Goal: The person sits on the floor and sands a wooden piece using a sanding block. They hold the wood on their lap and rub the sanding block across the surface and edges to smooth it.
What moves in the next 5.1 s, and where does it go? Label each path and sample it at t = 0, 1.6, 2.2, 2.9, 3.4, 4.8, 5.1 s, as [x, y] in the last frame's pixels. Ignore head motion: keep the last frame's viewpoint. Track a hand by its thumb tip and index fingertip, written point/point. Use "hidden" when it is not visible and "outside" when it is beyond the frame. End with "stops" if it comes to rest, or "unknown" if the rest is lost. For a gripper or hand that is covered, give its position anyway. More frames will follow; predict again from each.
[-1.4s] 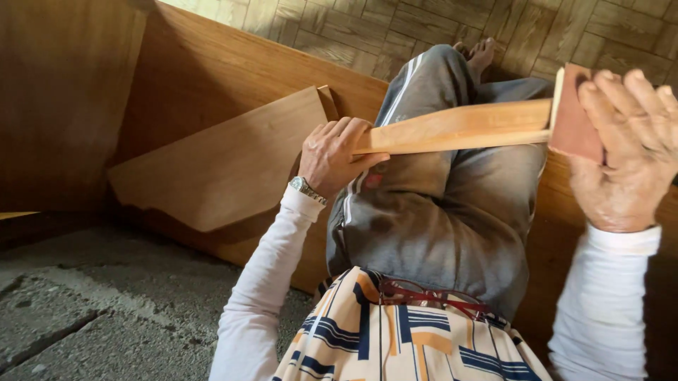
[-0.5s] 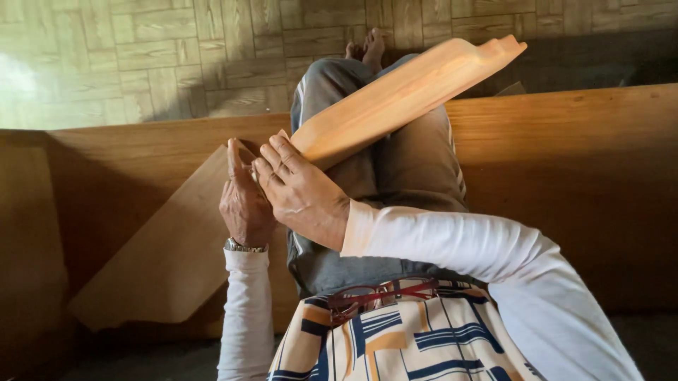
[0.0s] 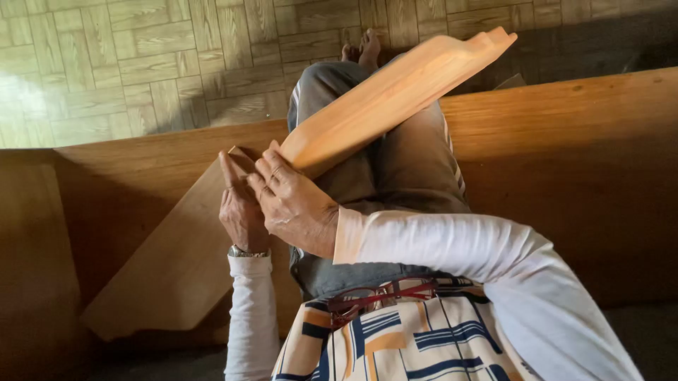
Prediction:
shaped wooden panel with a red streak: [373, 108] [356, 122] [370, 133] [390, 137] [395, 138] [394, 94] [393, 100]
reddish-brown sanding block: [254, 169] [382, 86] [444, 86] [470, 119] [467, 124] [539, 78] [542, 70]
left hand: [256, 180]/[221, 153] [299, 184]/[266, 157] [366, 161]/[323, 122] [382, 184]/[368, 152] [382, 186]/[369, 152] [363, 101]/[323, 82] [323, 86]/[306, 75]
right hand: [271, 195]/[252, 180] [427, 93]/[355, 71] [432, 104]/[430, 70] [468, 144]/[450, 109] [463, 142]/[458, 109] [561, 76]/[542, 65] [553, 70]/[524, 60]

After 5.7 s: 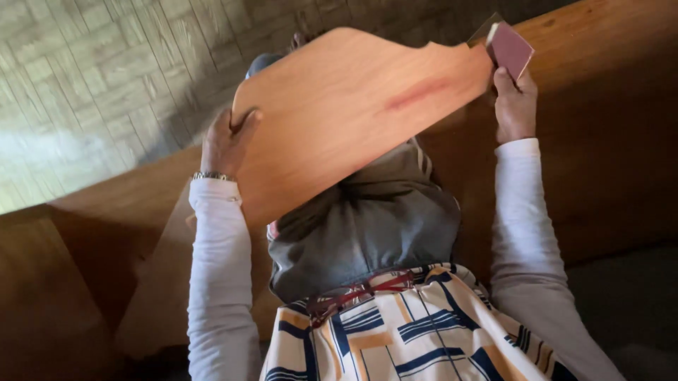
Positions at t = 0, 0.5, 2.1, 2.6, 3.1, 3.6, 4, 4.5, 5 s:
shaped wooden panel with a red streak: [339, 111] [347, 101] [331, 92] [337, 100] stops
reddish-brown sanding block: [511, 51] [343, 174] [324, 130] [434, 83] [369, 95] [403, 71] [424, 93] [406, 56] [415, 71]
left hand: [259, 115]/[238, 130] [263, 132]/[245, 143] [194, 154]/[190, 151] [185, 159]/[177, 154] [185, 160]/[189, 156] stops
right hand: [497, 66]/[502, 49] [361, 169]/[332, 172] [327, 149]/[310, 125] [418, 94]/[418, 85] [367, 116]/[353, 99] [400, 88]/[392, 72] [414, 115]/[410, 81] [395, 74]/[392, 37] [405, 90]/[400, 62]

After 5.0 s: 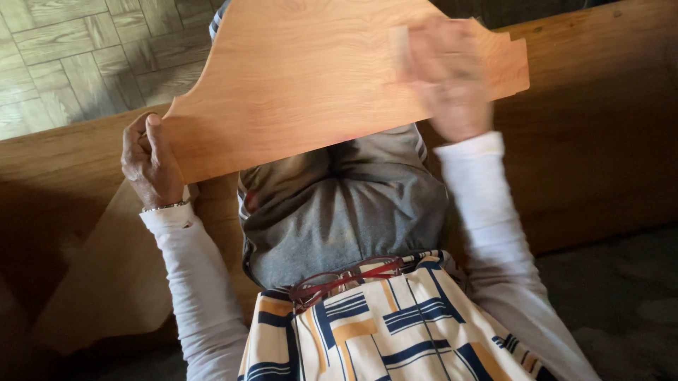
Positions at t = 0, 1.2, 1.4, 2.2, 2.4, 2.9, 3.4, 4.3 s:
shaped wooden panel with a red streak: [337, 76] [337, 77] [336, 77] [327, 81] [324, 76] [325, 72] [307, 80] [309, 83]
reddish-brown sanding block: [429, 53] [491, 91] [397, 118] [470, 104] [362, 126] [319, 126] [445, 66] [486, 57]
left hand: [152, 120]/[157, 119] [152, 120]/[158, 121] [150, 120]/[157, 121] [128, 124]/[161, 116] [118, 127]/[167, 115] [120, 129]/[173, 114] [113, 128]/[167, 115] [121, 129]/[173, 116]
right hand: [415, 73]/[416, 41] [462, 108]/[479, 78] [381, 126]/[380, 110] [443, 135]/[453, 93] [350, 172]/[341, 117] [324, 159]/[307, 125] [435, 95]/[435, 51] [475, 81]/[495, 43]

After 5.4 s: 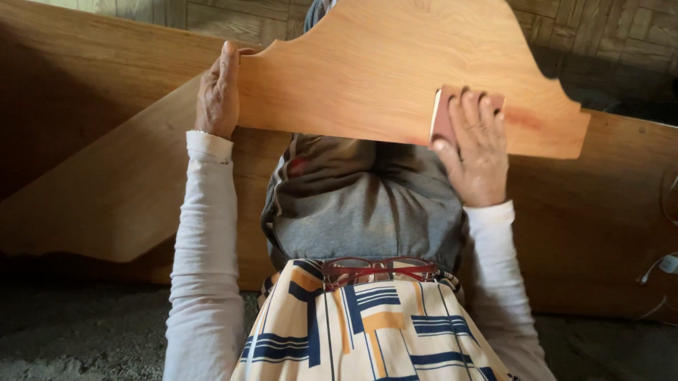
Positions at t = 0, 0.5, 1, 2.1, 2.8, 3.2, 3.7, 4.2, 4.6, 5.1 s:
shaped wooden panel with a red streak: [413, 72] [402, 75] [418, 80] [403, 82] [424, 80] [417, 76] [414, 80] [428, 81] [419, 78] [426, 85]
reddish-brown sanding block: [464, 116] [443, 27] [348, 55] [430, 44] [341, 22] [427, 86] [416, 83] [369, 73] [483, 120] [287, 64]
left hand: [227, 44]/[260, 56] [217, 46]/[254, 54] [217, 46]/[259, 55] [211, 41]/[259, 49] [212, 41]/[258, 53] [210, 40]/[260, 53] [200, 37]/[254, 52] [208, 45]/[254, 57] stops
right hand: [437, 140]/[457, 100] [415, 53]/[431, 10] [334, 93]/[327, 48] [404, 69]/[414, 21] [321, 46]/[323, 7] [396, 108]/[402, 74] [385, 107]/[390, 89] [349, 111]/[342, 74] [456, 137]/[465, 113] [274, 102]/[261, 70]

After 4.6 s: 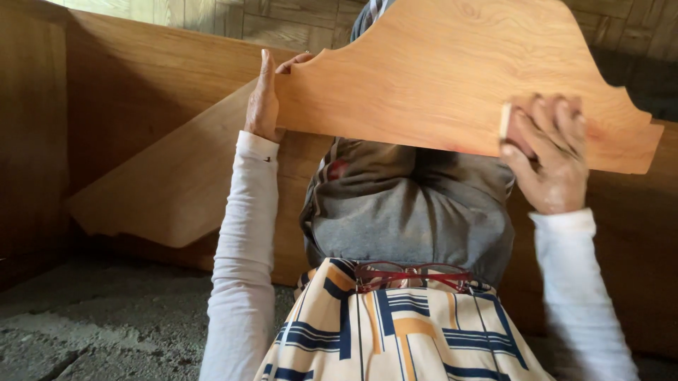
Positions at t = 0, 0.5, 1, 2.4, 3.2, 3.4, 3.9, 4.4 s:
reddish-brown sanding block: [535, 129] [334, 72] [486, 142] [396, 97] [474, 134] [478, 134] [286, 101] [418, 135]
left hand: [262, 48]/[310, 59] [263, 51]/[309, 56] [252, 55]/[309, 59] [234, 71]/[297, 55] [236, 72]/[299, 55] [248, 72]/[294, 49] [252, 74]/[295, 49] [258, 102]/[295, 78]
right hand: [503, 146]/[515, 121] [320, 107]/[310, 78] [467, 167]/[464, 141] [377, 116]/[371, 101] [454, 160]/[445, 139] [461, 154]/[452, 137] [279, 131]/[265, 117] [405, 162]/[392, 145]

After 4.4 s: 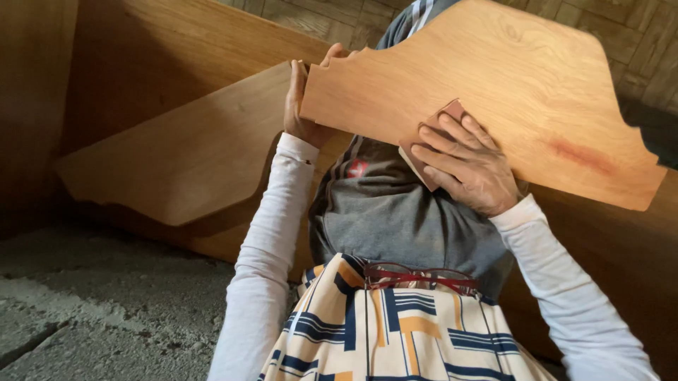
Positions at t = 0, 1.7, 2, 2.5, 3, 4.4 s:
shaped wooden panel with a red streak: [493, 101] [497, 99] [508, 109] [487, 107] [507, 112] [503, 112]
reddish-brown sanding block: [440, 143] [335, 76] [438, 85] [569, 127] [367, 50] [397, 52]
left hand: [280, 87]/[320, 69] [257, 48]/[290, 39] [273, 37]/[298, 32] [335, 45]/[336, 41] [340, 41]/[341, 30] [353, 53]/[346, 52]
right hand: [422, 167]/[412, 149] [311, 108]/[299, 97] [410, 106]/[400, 102] [537, 142]/[579, 101] [351, 91]/[349, 28] [376, 79]/[391, 27]

